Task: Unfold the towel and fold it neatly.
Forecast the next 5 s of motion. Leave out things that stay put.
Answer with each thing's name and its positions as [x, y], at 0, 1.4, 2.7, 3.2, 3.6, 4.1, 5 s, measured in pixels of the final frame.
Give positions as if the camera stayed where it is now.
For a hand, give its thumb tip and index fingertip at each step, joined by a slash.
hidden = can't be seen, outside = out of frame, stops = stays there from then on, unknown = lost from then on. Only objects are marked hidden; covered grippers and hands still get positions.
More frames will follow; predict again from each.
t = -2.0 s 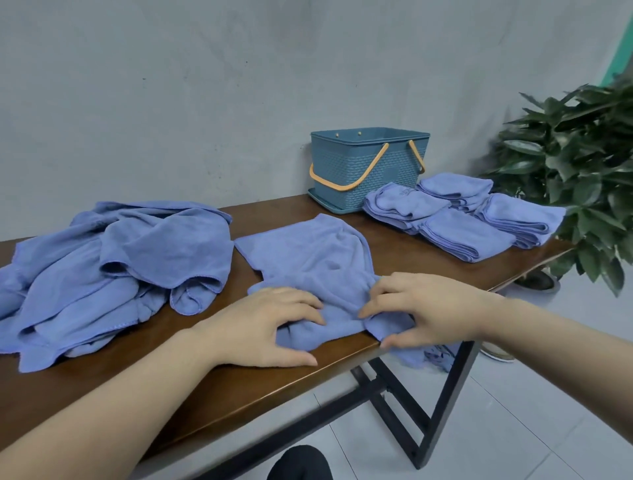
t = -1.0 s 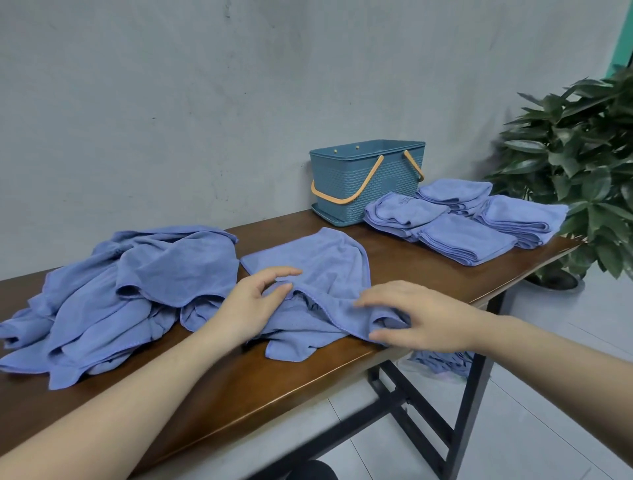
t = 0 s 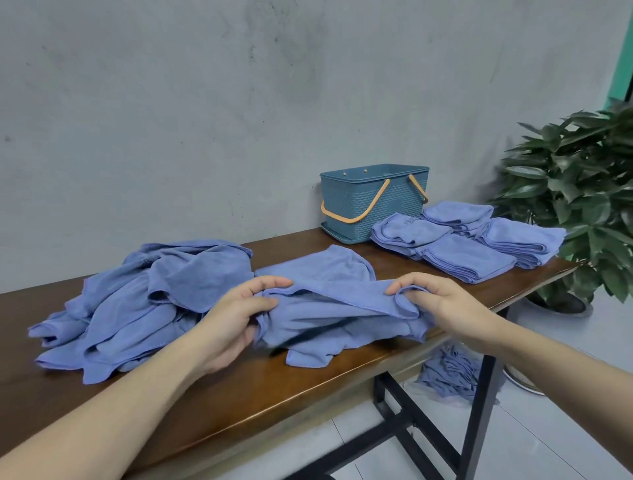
blue towel: [331, 302] [336, 318] [331, 311] [330, 304] [333, 303] [338, 301] [344, 306]
left hand: [275, 304]/[292, 288] [275, 246]/[275, 247] [265, 267]/[265, 256] [270, 267]/[268, 262] [268, 261]/[268, 263] [318, 265]/[322, 252] [341, 272]/[349, 251]
right hand: [405, 292]/[388, 296] [377, 232]/[372, 239] [364, 258]/[362, 261] [370, 256]/[381, 265] [368, 253]/[374, 258] [355, 264]/[356, 257] [355, 262]/[349, 245]

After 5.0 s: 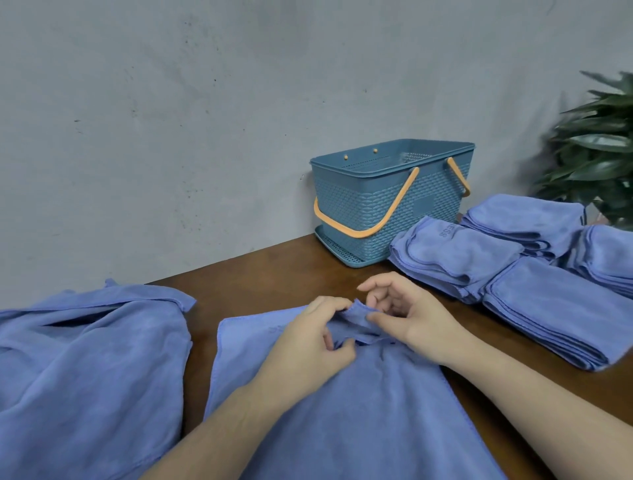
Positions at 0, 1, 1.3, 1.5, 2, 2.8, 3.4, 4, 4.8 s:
blue towel: [356, 416] [357, 400] [360, 381] [367, 386] [355, 416] outside [330, 468] outside outside
left hand: [348, 341]/[361, 310] [373, 292]/[376, 291] [383, 262]/[381, 260] [382, 265]/[376, 262] [367, 312]/[376, 308] outside outside outside outside
right hand: [371, 318]/[360, 292] [385, 283]/[399, 278] [390, 294]/[411, 283] [403, 294]/[414, 289] [422, 304]/[419, 302] outside [520, 420]/[531, 355] [564, 471]/outside outside

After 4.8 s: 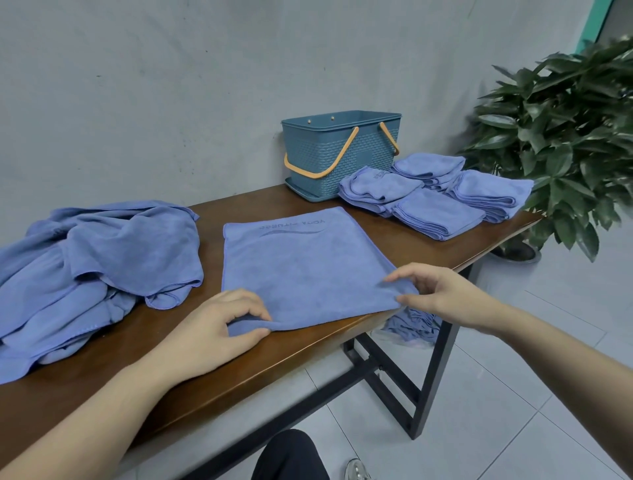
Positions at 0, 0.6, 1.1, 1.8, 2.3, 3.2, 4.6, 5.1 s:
blue towel: [305, 267] [304, 268] [308, 303] [301, 268] [296, 276] [286, 273] [238, 264] [241, 281]
left hand: [266, 333]/[270, 326] [223, 320]/[234, 318] [195, 304]/[209, 325] [211, 253]/[223, 223] [227, 262]/[233, 249] [245, 276]/[255, 270] [229, 252]/[229, 235] [208, 274]/[222, 258]
right hand: [395, 297]/[383, 281] [412, 288]/[413, 289] [418, 270]/[401, 282] [367, 222]/[348, 202] [355, 242]/[345, 228] [380, 260]/[355, 254] [235, 289]/[202, 278] [277, 294]/[263, 289]

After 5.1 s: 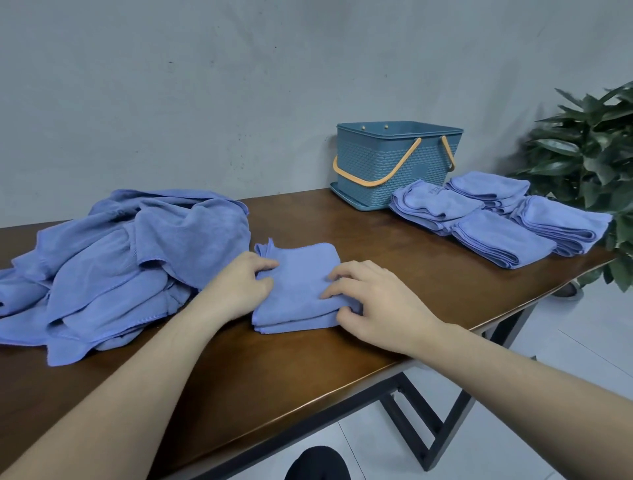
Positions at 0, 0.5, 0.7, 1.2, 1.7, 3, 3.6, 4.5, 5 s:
blue towel: [300, 287] [333, 286] [352, 282] [497, 223] [563, 199] [590, 188] [600, 193] [590, 183] [590, 183]
left hand: [264, 275]/[277, 259] [281, 271]/[284, 248] [295, 273]/[304, 267] [322, 263]/[327, 258] [406, 184]/[409, 195] [537, 188]/[544, 185] [542, 218]/[544, 209] [289, 267]/[289, 256] [227, 267]/[226, 279]
right hand: [343, 307]/[325, 299] [329, 275]/[332, 253] [340, 283]/[331, 247] [357, 266]/[354, 228] [467, 238]/[453, 193] [603, 201]/[596, 188] [570, 234]/[560, 218] [368, 265]/[349, 241] [266, 269]/[248, 240]

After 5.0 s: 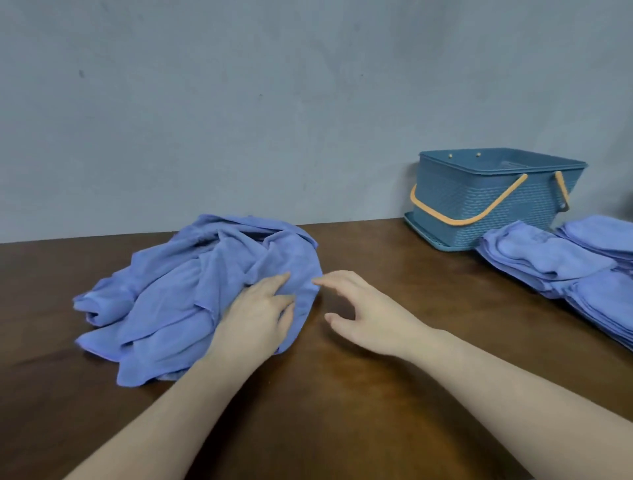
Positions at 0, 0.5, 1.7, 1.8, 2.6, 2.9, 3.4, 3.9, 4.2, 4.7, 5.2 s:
blue towel: [272, 269] [272, 269] [334, 309] [337, 315] [349, 350] [349, 365] [340, 365] [384, 352] [397, 360] [396, 354] [398, 388]
left hand: [289, 308]/[287, 318] [289, 279]/[288, 266] [331, 321]/[316, 275] [331, 322]/[323, 276] [346, 307]/[345, 309] [351, 323]/[350, 301] [343, 320]/[321, 261] [354, 341]/[338, 348] [364, 317]/[379, 305] [304, 283]/[298, 276] [381, 427]/[366, 367]
right hand: [330, 316]/[314, 282] [300, 311]/[305, 309] [352, 264]/[355, 277] [350, 273]/[349, 283] [366, 334]/[365, 330] [368, 346]/[357, 341] [343, 357]/[344, 348] [433, 263]/[436, 273] [456, 273]/[471, 281] [520, 323]/[470, 299] [449, 411]/[428, 353]

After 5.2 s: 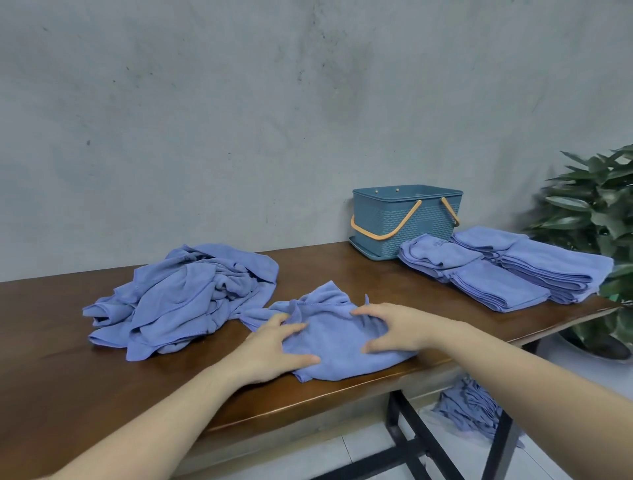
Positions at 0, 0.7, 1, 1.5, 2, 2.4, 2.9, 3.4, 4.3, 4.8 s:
blue towel: [329, 335] [318, 303] [338, 297] [339, 318] [317, 306] [321, 317] [321, 291] [320, 286] [312, 288] [316, 294]
left hand: [318, 357]/[310, 329] [284, 268]/[285, 275] [295, 246]/[299, 241] [293, 256]/[290, 231] [284, 254]/[281, 227] [297, 270]/[300, 264] [310, 309]/[312, 307] [284, 298]/[287, 289] [297, 315]/[297, 315] [293, 295]/[294, 287]
right hand: [364, 347]/[352, 316] [380, 293]/[383, 293] [394, 256]/[393, 240] [390, 260]/[361, 256] [346, 252]/[341, 239] [349, 274]/[348, 266] [375, 289]/[369, 285] [367, 295]/[362, 280] [343, 314]/[343, 311] [367, 296]/[371, 302]

